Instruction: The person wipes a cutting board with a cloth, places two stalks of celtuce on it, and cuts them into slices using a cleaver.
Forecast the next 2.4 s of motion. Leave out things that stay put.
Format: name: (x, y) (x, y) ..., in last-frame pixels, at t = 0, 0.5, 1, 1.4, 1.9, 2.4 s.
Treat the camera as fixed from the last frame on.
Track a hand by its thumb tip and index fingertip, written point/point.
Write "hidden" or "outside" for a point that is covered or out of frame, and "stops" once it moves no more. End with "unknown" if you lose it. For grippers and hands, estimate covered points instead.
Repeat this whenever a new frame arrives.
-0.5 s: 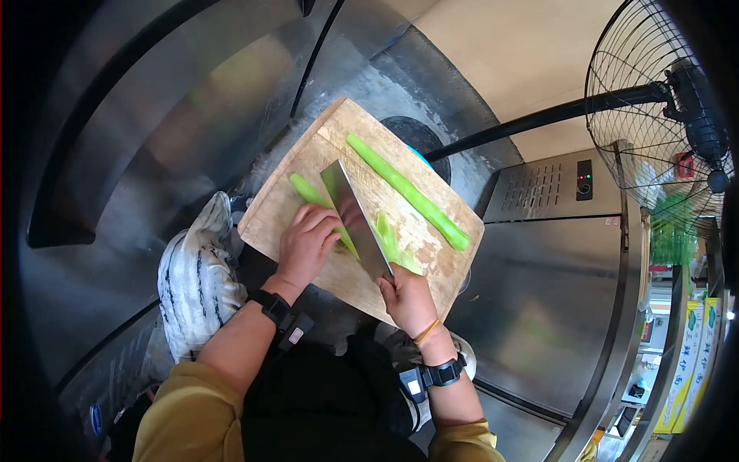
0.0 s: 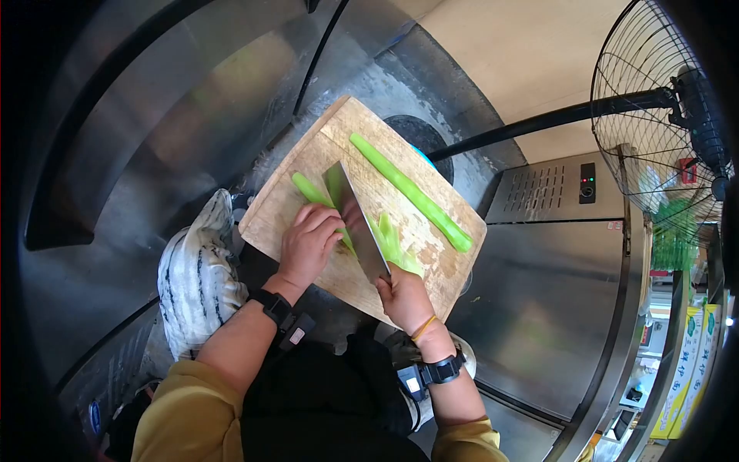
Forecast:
left hand: (339, 237)/(340, 228) (333, 229)/(334, 221) (333, 228)/(334, 220) stops

